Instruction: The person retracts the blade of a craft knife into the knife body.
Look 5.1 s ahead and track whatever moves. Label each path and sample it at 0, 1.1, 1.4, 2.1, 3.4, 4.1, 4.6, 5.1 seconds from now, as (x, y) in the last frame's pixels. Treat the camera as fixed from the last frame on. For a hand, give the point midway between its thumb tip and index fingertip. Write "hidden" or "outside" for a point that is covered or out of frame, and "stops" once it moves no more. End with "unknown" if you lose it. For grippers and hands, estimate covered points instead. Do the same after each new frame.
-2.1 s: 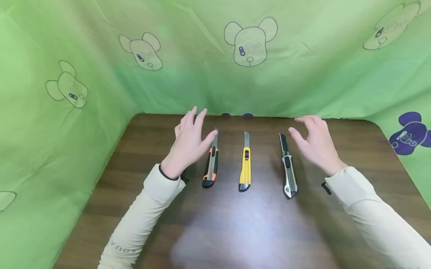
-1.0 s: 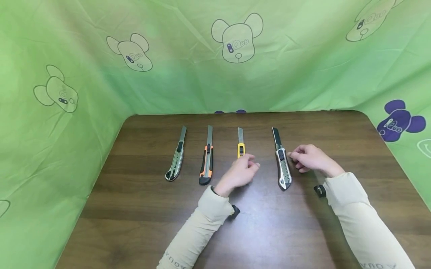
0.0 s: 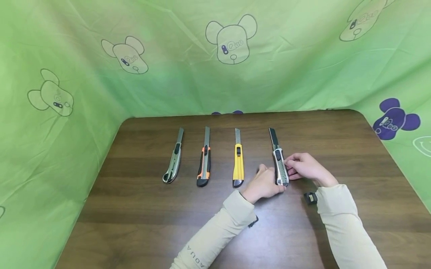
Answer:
silver and black craft knife: (279, 164) (272, 156) (269, 153) stops
left hand: (288, 186) (277, 172) (273, 170) stops
right hand: (290, 164) (280, 157) (277, 152) (273, 142) (269, 144) (267, 144) stops

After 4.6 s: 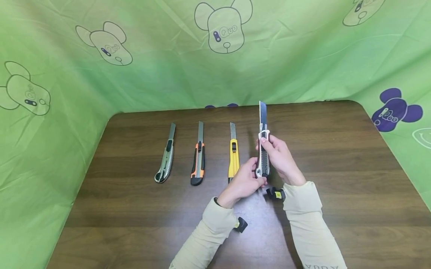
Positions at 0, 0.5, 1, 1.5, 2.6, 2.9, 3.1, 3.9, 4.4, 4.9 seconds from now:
silver and black craft knife: (264, 149) (263, 149) (262, 149) (261, 148) (258, 145) stops
left hand: (271, 171) (269, 170) (268, 167) (267, 166) (266, 161) (266, 161) (266, 160) (261, 157) stops
right hand: (264, 141) (263, 142) (262, 142) (260, 143) (256, 144) stops

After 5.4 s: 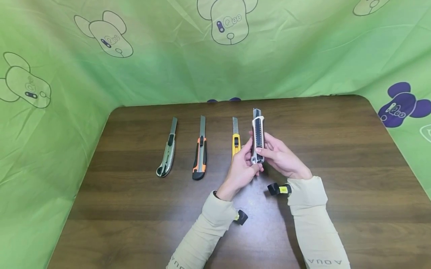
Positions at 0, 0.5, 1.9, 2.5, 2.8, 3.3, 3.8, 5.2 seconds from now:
silver and black craft knife: (258, 137) (257, 136) (264, 138) (274, 145) (277, 149) stops
left hand: (263, 150) (261, 149) (268, 154) (257, 150) (245, 150) (244, 157) (244, 159) (241, 164)
right hand: (258, 142) (258, 142) (264, 149) (279, 153) (282, 156) (281, 157) (281, 157) (245, 153)

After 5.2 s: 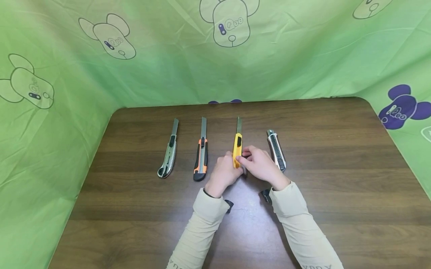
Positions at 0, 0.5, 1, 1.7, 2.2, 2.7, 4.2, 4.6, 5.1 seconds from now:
yellow craft knife: (238, 151) (240, 150) (247, 149) (254, 154) (252, 155) stops
left hand: (242, 165) (250, 165) (254, 173) (263, 184) stops
right hand: (246, 154) (248, 149) (253, 140) (255, 140) (253, 142) (252, 141) (256, 137) stops

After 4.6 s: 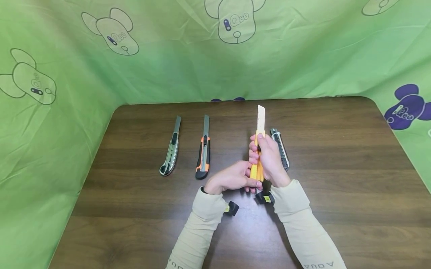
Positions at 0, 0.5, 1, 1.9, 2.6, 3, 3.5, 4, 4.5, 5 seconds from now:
yellow craft knife: (258, 154) (257, 154) (256, 154) (250, 150) (250, 150) (249, 150) (248, 149) (248, 149) (247, 146) (249, 143)
left hand: (267, 186) (267, 187) (266, 187) (261, 179) (261, 179) (260, 177) (259, 177) (258, 176) (258, 172) (258, 169)
right hand: (260, 136) (257, 136) (254, 136) (253, 143) (252, 143) (250, 144) (248, 145) (247, 146) (246, 142) (250, 142)

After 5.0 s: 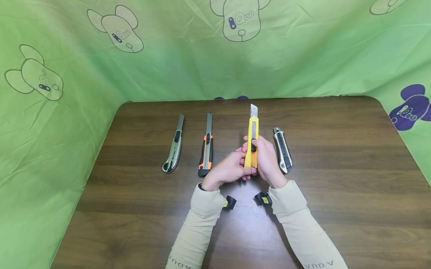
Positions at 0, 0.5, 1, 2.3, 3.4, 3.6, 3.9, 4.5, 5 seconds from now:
left hand: (261, 168) (261, 167) (263, 167) (261, 172) (259, 169) (259, 169) (258, 170) (258, 166) (254, 159)

